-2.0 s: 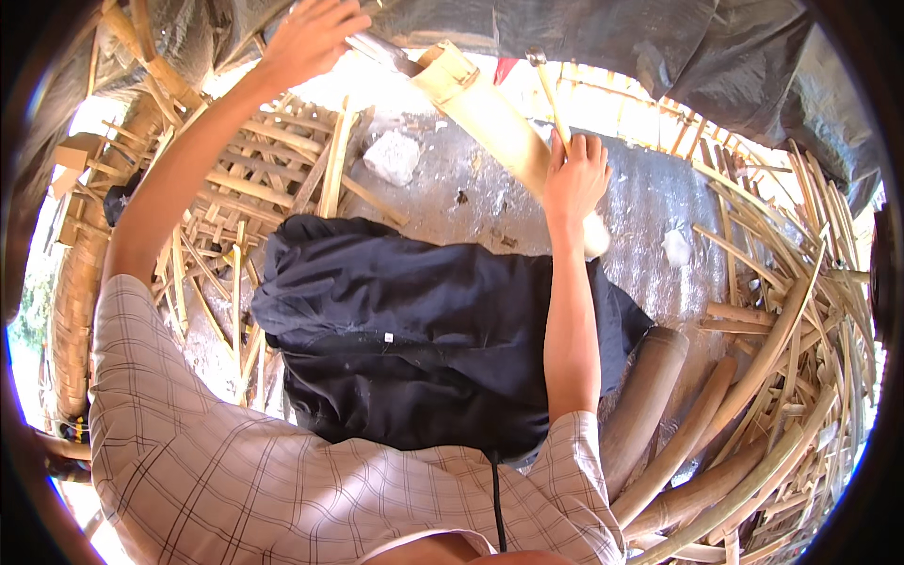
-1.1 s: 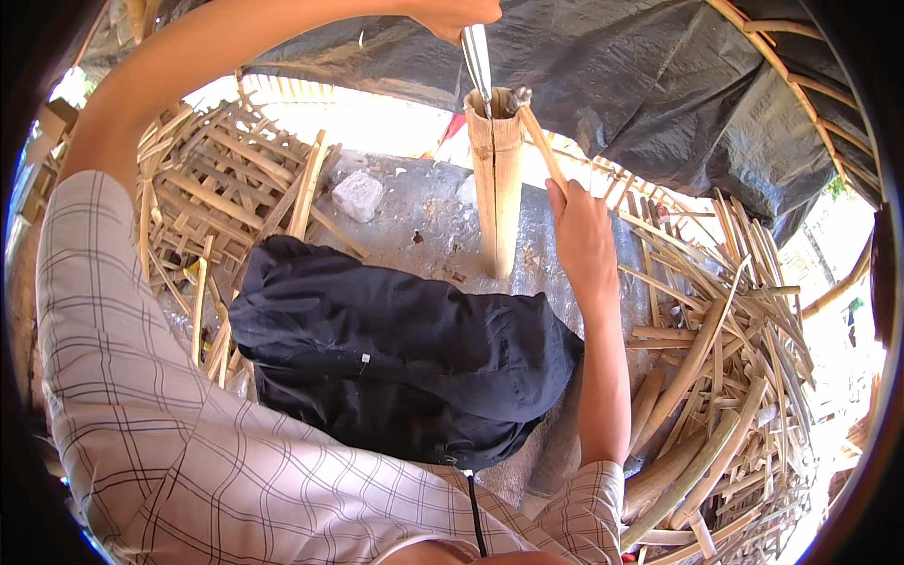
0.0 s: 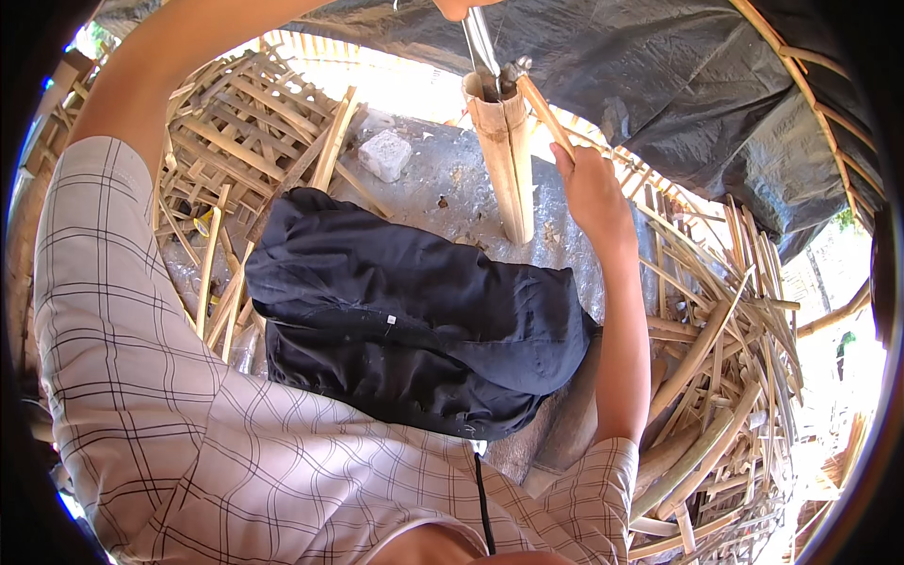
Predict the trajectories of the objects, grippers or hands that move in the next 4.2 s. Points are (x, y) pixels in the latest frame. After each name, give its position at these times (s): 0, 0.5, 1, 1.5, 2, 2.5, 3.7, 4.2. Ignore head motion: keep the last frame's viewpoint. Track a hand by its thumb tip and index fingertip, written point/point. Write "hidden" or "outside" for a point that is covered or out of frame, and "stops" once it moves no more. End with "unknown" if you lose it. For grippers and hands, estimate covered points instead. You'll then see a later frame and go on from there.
metal-handled knife: (479, 35) (427, 47) (412, 43) (500, 7) (504, 13) (529, 16) (398, 62) (401, 147)
wooden-handled hammer: (544, 110) (503, 98) (479, 108) (578, 97) (574, 103) (577, 107) (600, 117) (617, 114)
thick bamboo tube: (506, 158) (483, 156) (470, 160) (509, 146) (499, 150) (502, 148) (515, 152) (522, 148)
left hand: (448, 5)/outside (406, 18)/(403, 14) (389, 19)/(392, 9) outside outside outside (402, 36)/(407, 45) (386, 134)/(397, 141)
right hand: (555, 150)/(574, 174) (518, 128)/(539, 148) (495, 135)/(520, 143) (596, 128)/(620, 149) (590, 135)/(617, 159) (589, 136)/(608, 164) (609, 154)/(624, 184) (621, 143)/(636, 177)

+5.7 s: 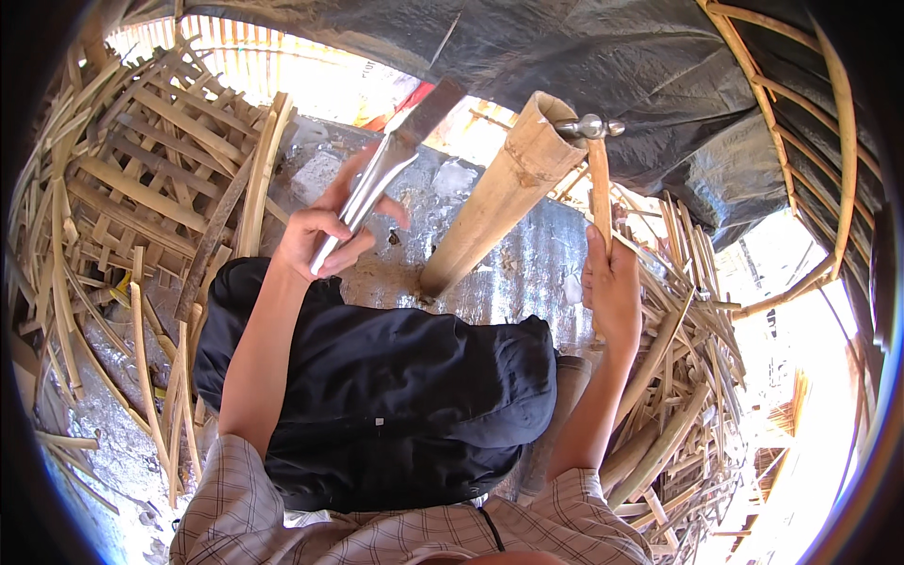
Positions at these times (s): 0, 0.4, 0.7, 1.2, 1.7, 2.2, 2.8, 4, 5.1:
metal-handled knife: (384, 167) (418, 184) (468, 138) (456, 152) (450, 143) (476, 161) (482, 151) (508, 154) (514, 147)
wooden-handled hammer: (600, 191) (585, 174) (582, 172) (576, 173) (584, 182) (583, 185) (591, 183) (654, 147) (659, 147)
thick bamboo tube: (497, 198) (493, 197) (496, 201) (494, 206) (501, 208) (503, 213) (503, 217) (534, 239) (542, 236)
left hand: (342, 233)/(379, 144) (393, 220)/(430, 185) (437, 155)/(457, 151) (448, 144)/(436, 199) (420, 131)/(433, 201) (460, 162)/(442, 212) (478, 148)/(426, 200) (528, 153)/(457, 169) (514, 195)/(458, 171)
right hand: (591, 233)/(588, 264) (580, 221)/(578, 241) (579, 219)/(582, 228) (575, 219)/(577, 232) (582, 231)/(578, 244) (583, 234)/(580, 250) (593, 234)/(585, 256) (665, 200)/(665, 222) (672, 197)/(669, 208)

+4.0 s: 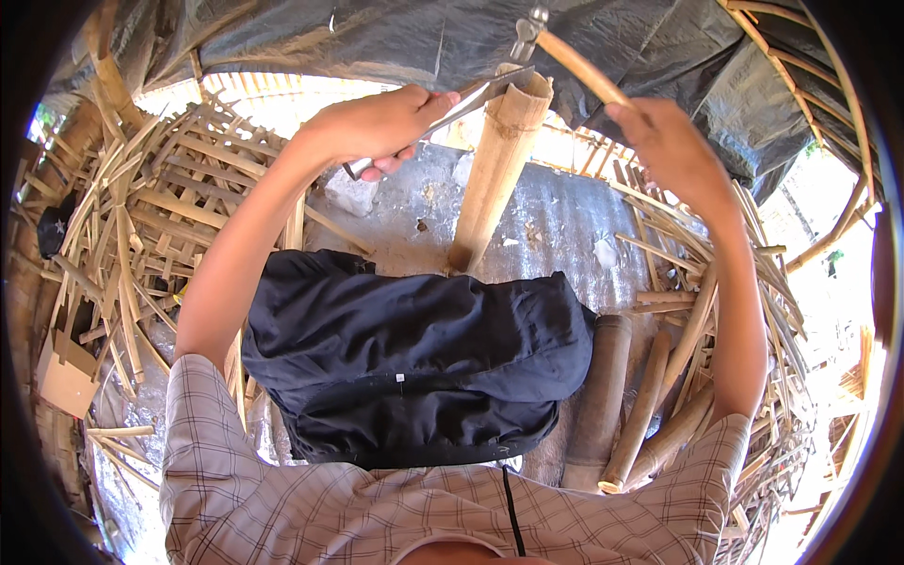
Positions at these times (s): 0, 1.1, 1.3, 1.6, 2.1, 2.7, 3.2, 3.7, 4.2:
metal-handled knife: (449, 110) (454, 104) (458, 109) (459, 111) (448, 110) (466, 116) (460, 117) (430, 100) (436, 98)
wooden-handled hammer: (582, 69) (591, 70) (592, 72) (654, 56) (590, 118) (600, 91) (600, 130) (620, 110) (528, 149)
thick bamboo tube: (493, 172) (501, 170) (506, 173) (506, 173) (501, 176) (512, 179) (505, 182) (497, 168) (499, 165)
left hand: (456, 102)/(420, 134) (460, 138)/(421, 135) (456, 156)/(425, 137) (438, 151)/(425, 130) (426, 143)/(420, 124) (427, 149)/(431, 129) (436, 151)/(424, 131) (394, 109)/(401, 101) (356, 95)/(365, 122)
right hand: (607, 110)/(626, 136) (618, 108)/(631, 124) (621, 113)/(633, 129) (636, 120)/(644, 142) (618, 150)/(634, 168) (628, 133)/(641, 152) (629, 166)/(646, 177) (624, 173)/(628, 194) (564, 191)/(578, 205)

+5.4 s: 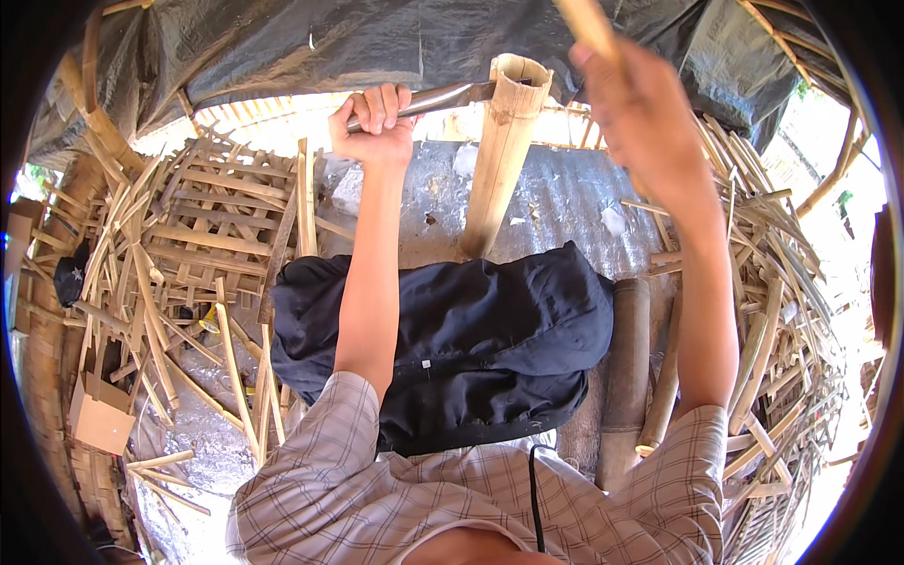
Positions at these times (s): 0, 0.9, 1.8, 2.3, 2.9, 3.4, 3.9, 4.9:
metal-handled knife: (432, 99) (450, 118) (476, 154) (544, 165) (545, 167) (549, 170) (538, 167) (556, 183)
wooden-handled hammer: (585, 20) (594, 225) (571, 198) (659, 131) (687, 150) (615, 152) (598, 160) (592, 156)
thick bamboo tube: (500, 158) (506, 133) (535, 116) (545, 126) (545, 125) (546, 128) (535, 122) (551, 135)
left hand: (348, 105)/(358, 131) (410, 140)/(418, 153) (478, 197)/(498, 172) (566, 192)/(557, 192) (569, 193)/(559, 194) (570, 199)/(561, 197) (560, 195)/(550, 196) (572, 208)/(561, 209)
right hand: (575, 62)/(585, 89) (576, 274)/(582, 302) (581, 239)/(596, 257) (661, 183)/(653, 213) (642, 183)/(647, 193) (635, 197)/(641, 209) (629, 197)/(638, 212) (612, 196)/(628, 213)

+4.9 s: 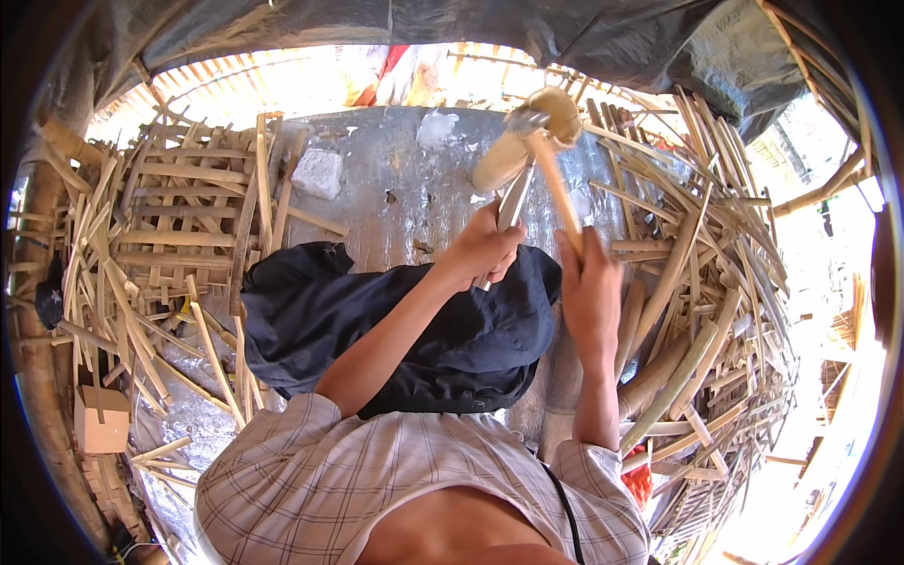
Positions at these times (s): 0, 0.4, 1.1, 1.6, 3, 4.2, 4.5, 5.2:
metal-handled knife: (514, 198) (508, 189) (514, 196) (512, 196) (455, 158) (478, 156) (473, 160) (456, 156)
wooden-handled hammer: (555, 184) (557, 183) (654, 246) (635, 241) (583, 151) (523, 143) (561, 152) (543, 127)
thick bamboo tube: (516, 145) (509, 139) (521, 136) (520, 133) (467, 116) (477, 111) (477, 115) (470, 114)
left hand: (527, 227)/(517, 225) (524, 219)/(514, 217) (528, 227)/(519, 226) (527, 224)/(518, 223) (477, 186)/(467, 187) (495, 184)/(484, 185) (492, 187)/(480, 190) (480, 183)/(466, 189)
right hand: (568, 232)/(582, 248) (574, 228)/(582, 241) (597, 235)/(602, 246) (594, 241)/(594, 251) (583, 210)/(588, 225) (541, 190)/(550, 205) (550, 189)/(556, 204) (550, 181)/(562, 200)

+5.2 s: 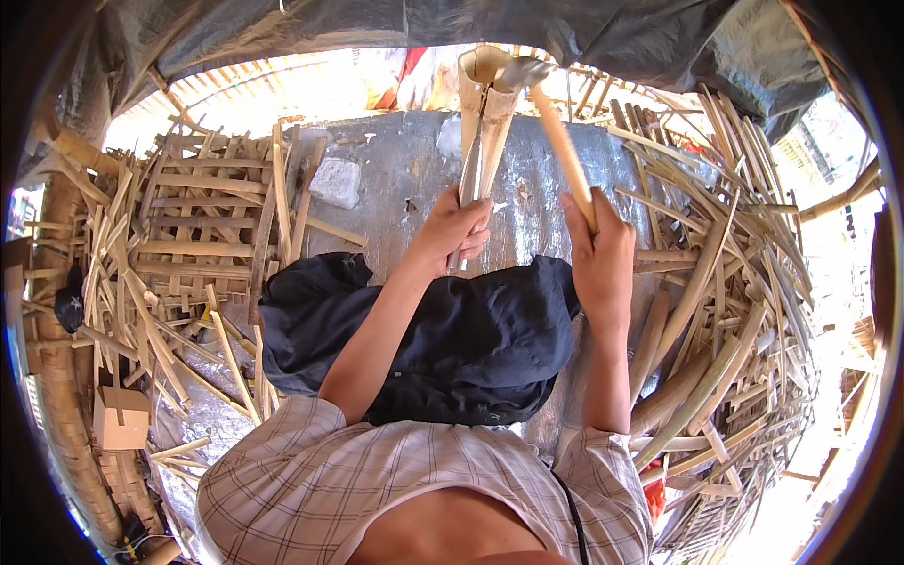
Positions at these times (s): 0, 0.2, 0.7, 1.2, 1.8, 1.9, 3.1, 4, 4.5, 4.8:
metal-handled knife: (470, 172) (483, 177) (491, 184) (484, 188) (476, 178) (478, 177) (473, 184) (474, 179) (485, 183) (484, 185)
wooden-handled hammer: (561, 141) (554, 155) (534, 176) (520, 167) (553, 157) (531, 167) (576, 132) (594, 157) (550, 160) (591, 141)
thick bamboo tube: (484, 127) (498, 130) (509, 133) (507, 136) (499, 132) (501, 131) (493, 126) stops
left hand: (496, 201)/(482, 207) (505, 203)/(492, 208) (509, 214)/(497, 214) (501, 213)/(488, 216) (499, 197)/(485, 202) (501, 196)/(487, 202) (493, 207)/(482, 209) (494, 201)/(480, 206) (503, 208)/(490, 211) (501, 209)/(488, 214)
right hand: (568, 201)/(581, 220) (552, 208)/(564, 216) (557, 218)/(570, 226) (547, 217)/(563, 221) (555, 203)/(568, 208) (549, 209)/(563, 214) (562, 179)/(575, 195) (556, 184)/(564, 192) (556, 198)/(559, 208) (574, 188)/(578, 205)

